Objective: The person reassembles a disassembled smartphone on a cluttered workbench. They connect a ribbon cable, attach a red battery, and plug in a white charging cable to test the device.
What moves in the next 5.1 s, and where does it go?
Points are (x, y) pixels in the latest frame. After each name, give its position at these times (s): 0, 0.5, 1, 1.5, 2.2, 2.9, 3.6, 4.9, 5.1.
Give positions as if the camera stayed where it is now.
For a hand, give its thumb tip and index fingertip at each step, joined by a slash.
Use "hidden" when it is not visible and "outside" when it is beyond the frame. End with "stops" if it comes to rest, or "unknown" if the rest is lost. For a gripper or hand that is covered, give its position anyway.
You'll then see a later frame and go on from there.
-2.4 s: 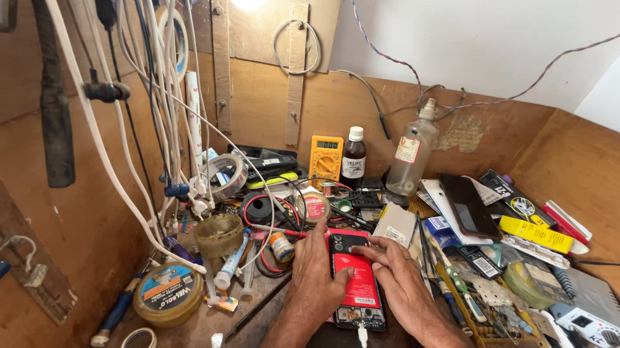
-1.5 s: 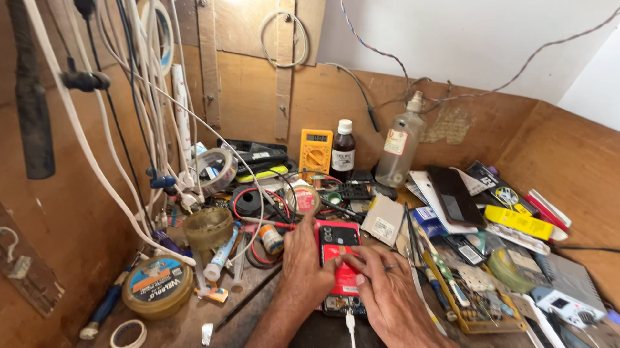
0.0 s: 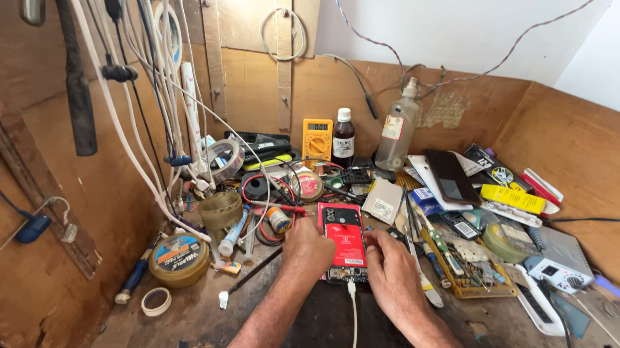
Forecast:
opened smartphone with red battery and white cable plugged in: (345, 244) (347, 242) (341, 239) (337, 226) (349, 226) (356, 224) (358, 224) (351, 228) (335, 225)
left hand: (322, 240)/(319, 235) (337, 231)/(328, 229) (336, 236)/(322, 232) (320, 219)/(331, 222) (300, 227)/(315, 228) (300, 228)/(314, 231) (303, 230)/(315, 232) (302, 257)/(297, 240) (303, 258)/(299, 244)
right hand: (374, 248)/(370, 237) (372, 253)/(370, 238) (354, 248)/(361, 235) (345, 249)/(348, 229) (364, 236)/(354, 229) (378, 230)/(360, 230) (381, 229)/(359, 230) (361, 234)/(355, 230) (341, 238)/(343, 227)

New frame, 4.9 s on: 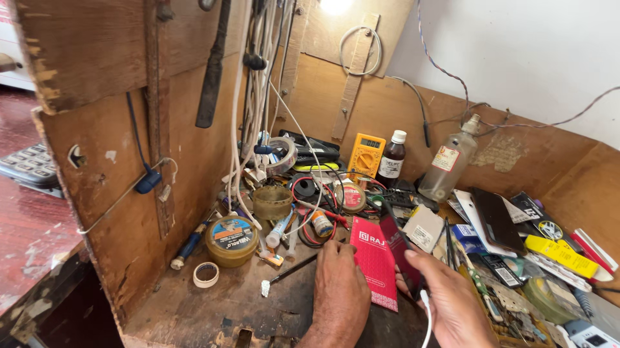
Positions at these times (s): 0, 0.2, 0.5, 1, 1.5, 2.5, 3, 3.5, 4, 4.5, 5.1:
opened smartphone with red battery and white cable plugged in: (401, 249) (386, 243) (380, 255) stops
left hand: (354, 268)/(351, 250) (354, 269)/(352, 254) (356, 263)/(355, 248) (355, 262)/(350, 232) (364, 268)/(360, 236) (366, 285)/(364, 241) (365, 286)/(364, 243) (366, 287)/(364, 242) (367, 285)/(366, 243) (368, 277)/(367, 240) (382, 284)/(383, 253)
right hand: (414, 258)/(405, 253) (395, 258)/(394, 247) (369, 271)/(391, 257) (372, 270)/(393, 253) (410, 255)/(415, 225) (399, 251)/(401, 221) (408, 248)/(405, 222) (413, 247)/(406, 225) (416, 248)/(410, 229) (410, 249)/(406, 232) (428, 244)/(421, 229)

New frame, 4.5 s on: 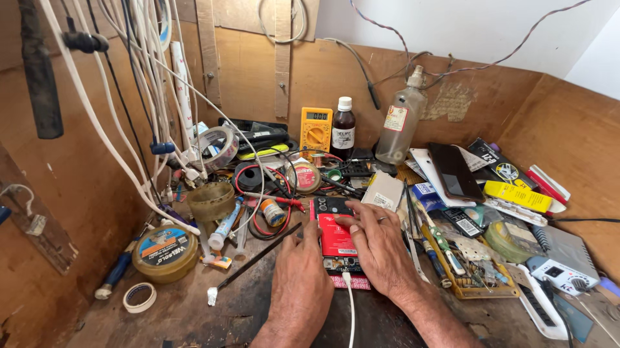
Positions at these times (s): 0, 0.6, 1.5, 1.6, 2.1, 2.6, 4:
left hand: (315, 262)/(309, 223) (326, 267)/(324, 234) (325, 265)/(324, 237) (325, 265)/(325, 237) (323, 264)/(320, 232) (322, 258)/(319, 221) (349, 257)/(333, 210)
right hand: (354, 224)/(349, 206) (370, 215)/(363, 200) (381, 239)/(378, 221) (379, 241)/(377, 223) (381, 241)/(379, 223) (383, 239)/(381, 224) (545, 230)/(469, 201)

